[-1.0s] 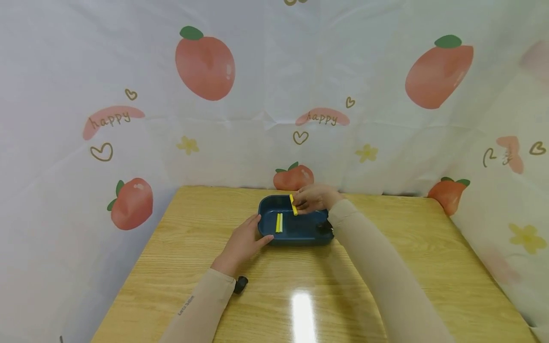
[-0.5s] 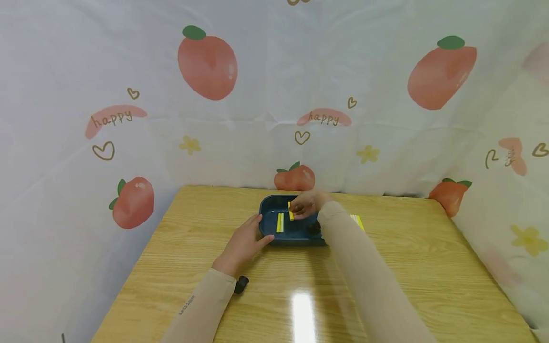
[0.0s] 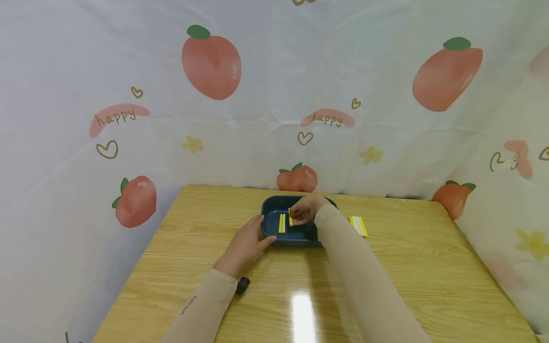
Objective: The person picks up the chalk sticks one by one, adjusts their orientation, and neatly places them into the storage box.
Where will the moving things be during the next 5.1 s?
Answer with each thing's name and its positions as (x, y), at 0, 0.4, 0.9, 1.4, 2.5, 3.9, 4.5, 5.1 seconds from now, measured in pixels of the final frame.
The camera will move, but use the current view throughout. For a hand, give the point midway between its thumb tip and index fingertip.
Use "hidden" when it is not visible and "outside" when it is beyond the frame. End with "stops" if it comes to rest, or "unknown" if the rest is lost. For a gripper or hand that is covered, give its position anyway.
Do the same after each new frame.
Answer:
right hand: (286, 216) (286, 217) (286, 217) (292, 209) (323, 210) (362, 220) (363, 222) (362, 227)

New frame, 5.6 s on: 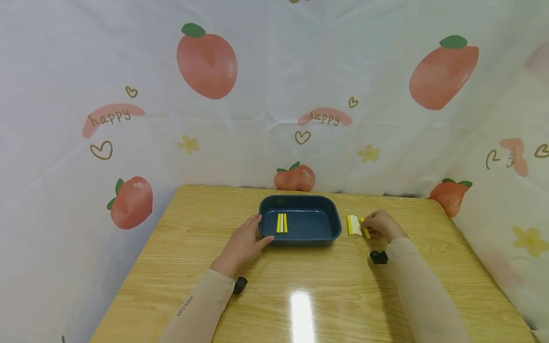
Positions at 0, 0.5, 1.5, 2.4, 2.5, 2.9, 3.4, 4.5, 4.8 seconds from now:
yellow chalk stick: (365, 228) (366, 224) (353, 214) (321, 200) (317, 199) (302, 203) (295, 210) (293, 219) (294, 223)
right hand: (362, 227) (364, 219) (350, 212) (318, 200) (315, 199) (302, 201) (291, 209) (288, 217) (288, 217)

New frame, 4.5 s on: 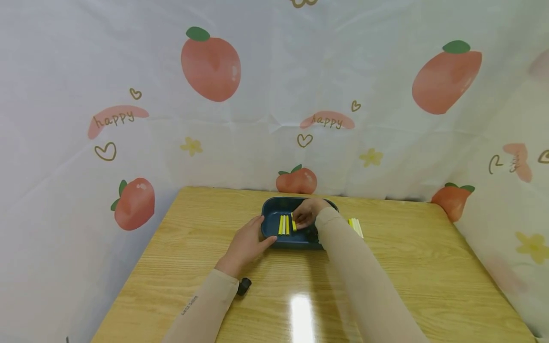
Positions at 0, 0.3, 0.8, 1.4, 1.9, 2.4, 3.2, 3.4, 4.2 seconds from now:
right hand: (290, 219) (290, 219) (295, 216) (304, 213) (314, 213) (331, 216) (354, 225) (357, 225) (359, 226)

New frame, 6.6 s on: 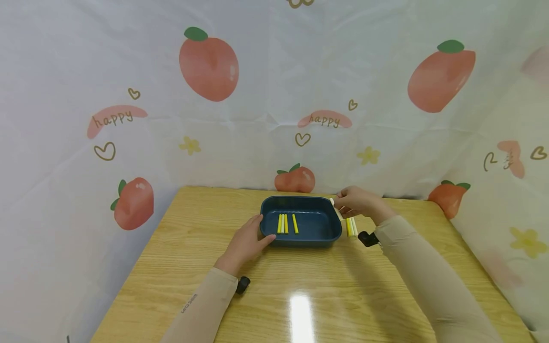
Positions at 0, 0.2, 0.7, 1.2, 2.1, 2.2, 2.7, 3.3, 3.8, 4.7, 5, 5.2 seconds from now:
white chalk stick: (336, 209) (329, 210) (315, 208) (306, 212) (302, 220) (301, 220) (299, 224) (297, 224) stops
right hand: (335, 207) (329, 207) (315, 205) (302, 211) (299, 218) (298, 219) (296, 221) (295, 223) (295, 221) (313, 218) (319, 219) (323, 219)

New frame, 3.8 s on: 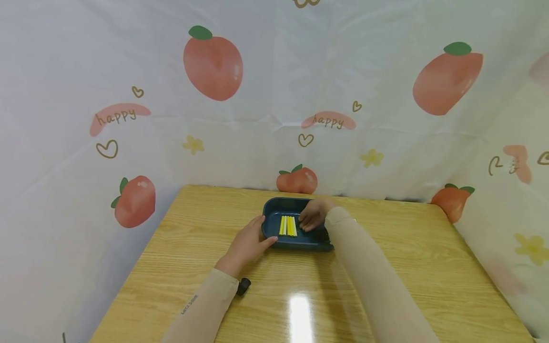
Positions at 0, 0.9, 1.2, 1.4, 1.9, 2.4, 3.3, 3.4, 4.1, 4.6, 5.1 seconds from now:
right hand: (297, 222) (315, 220) (321, 221) (324, 221) (335, 224) (347, 222) (357, 223) (357, 223) (355, 229) (357, 229) (361, 225)

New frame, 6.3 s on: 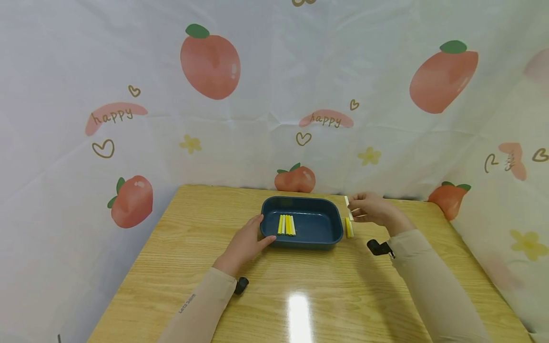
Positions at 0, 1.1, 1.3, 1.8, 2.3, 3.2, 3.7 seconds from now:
white chalk stick: (349, 208) (315, 206) (309, 209) (304, 214) (301, 218) (296, 225) (296, 225)
right hand: (346, 207) (311, 205) (306, 209) (301, 213) (297, 218) (295, 222) (301, 217)

